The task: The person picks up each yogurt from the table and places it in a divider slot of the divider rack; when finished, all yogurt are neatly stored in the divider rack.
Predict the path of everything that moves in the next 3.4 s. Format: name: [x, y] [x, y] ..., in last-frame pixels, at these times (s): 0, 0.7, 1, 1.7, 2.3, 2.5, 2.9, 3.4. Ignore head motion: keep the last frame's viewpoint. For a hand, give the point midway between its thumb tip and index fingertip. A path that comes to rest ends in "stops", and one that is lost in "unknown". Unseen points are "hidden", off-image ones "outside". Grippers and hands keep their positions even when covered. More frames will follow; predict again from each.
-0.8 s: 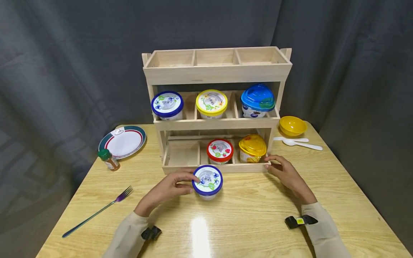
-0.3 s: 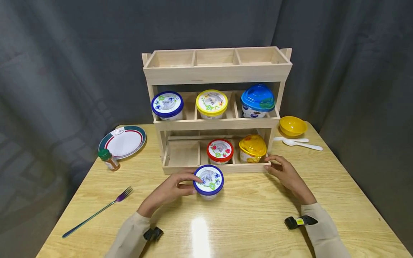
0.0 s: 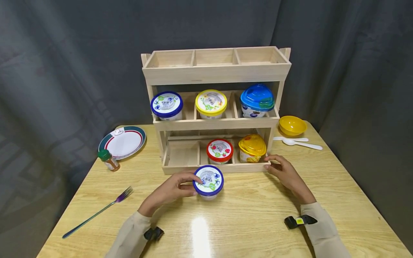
white yogurt cup with blue-rimmed lid: [208, 182] [209, 183] [209, 183] [202, 177] [187, 160] [184, 154] [183, 149] [181, 148]
left hand: [201, 191] [202, 192] [202, 191] [195, 185] [179, 169] [176, 163] [175, 157] [174, 154]

